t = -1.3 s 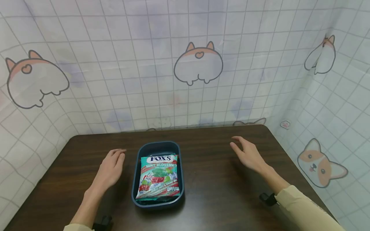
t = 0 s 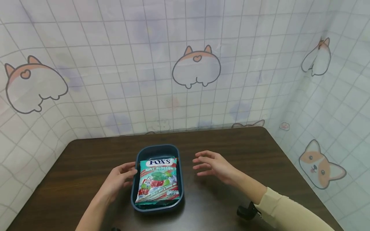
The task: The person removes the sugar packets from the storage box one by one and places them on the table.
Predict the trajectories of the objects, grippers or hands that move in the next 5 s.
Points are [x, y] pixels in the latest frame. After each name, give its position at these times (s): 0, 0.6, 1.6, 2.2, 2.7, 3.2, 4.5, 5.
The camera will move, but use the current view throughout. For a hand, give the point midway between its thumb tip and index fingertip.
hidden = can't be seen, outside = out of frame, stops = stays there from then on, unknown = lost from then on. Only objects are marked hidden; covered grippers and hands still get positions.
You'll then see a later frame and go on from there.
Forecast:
right hand: [196, 155] [184, 159] [171, 159] [171, 157] [170, 158] [165, 159] [157, 167] [160, 166]

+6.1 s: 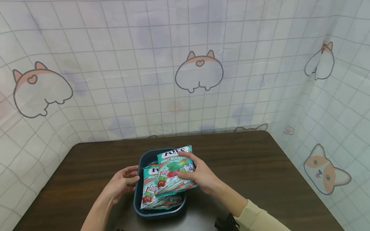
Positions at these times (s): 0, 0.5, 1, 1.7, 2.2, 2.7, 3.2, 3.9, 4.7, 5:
teal Fox's Mint Blossom candy packet: [176, 171] [182, 168] [191, 164] [204, 161] [207, 166] [203, 170] stops
right hand: [178, 160] [185, 157] [194, 155] [205, 152] [207, 156] [203, 159] [199, 161] [204, 151] [174, 160] [169, 162]

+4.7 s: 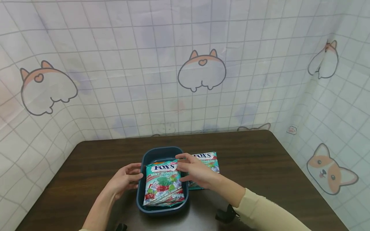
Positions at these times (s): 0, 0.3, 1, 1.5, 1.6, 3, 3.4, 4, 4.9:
right hand: [177, 158] [171, 160] [168, 161] [166, 164] [165, 165] [161, 171] [159, 175] [159, 174] [165, 172]

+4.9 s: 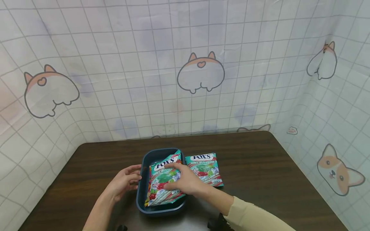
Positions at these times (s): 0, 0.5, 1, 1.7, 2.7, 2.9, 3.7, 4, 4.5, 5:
pair of teal Fox's Mint Blossom candy packets: [165, 179] [174, 177] [182, 171] [197, 169] [215, 170] [218, 168] [230, 164] [234, 164] [239, 163] [234, 164]
right hand: [165, 172] [173, 170] [181, 165] [196, 162] [214, 162] [217, 161] [229, 158] [233, 157] [237, 156] [232, 157]

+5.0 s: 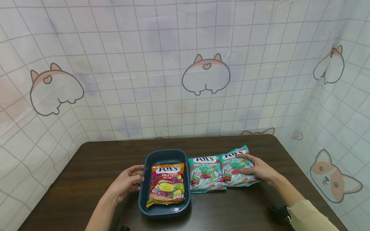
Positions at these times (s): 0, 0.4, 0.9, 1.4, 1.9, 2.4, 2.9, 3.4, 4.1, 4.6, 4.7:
right hand: [235, 160] [235, 160] [240, 151] [222, 153] [204, 160] [188, 164] [176, 167] [169, 172] [167, 170] stops

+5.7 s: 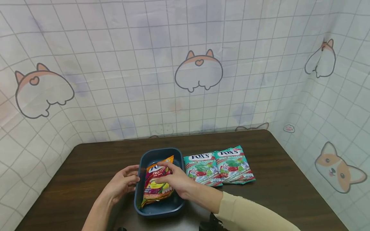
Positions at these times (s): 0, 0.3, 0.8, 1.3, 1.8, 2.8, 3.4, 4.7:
orange Fox's Fruits candy packet: [158, 182] [157, 180] [157, 181] [157, 180] [160, 175] [185, 168] [206, 164] [257, 160]
right hand: [158, 169] [156, 170] [155, 175] [155, 174] [159, 169] [185, 162] [207, 156] [256, 153]

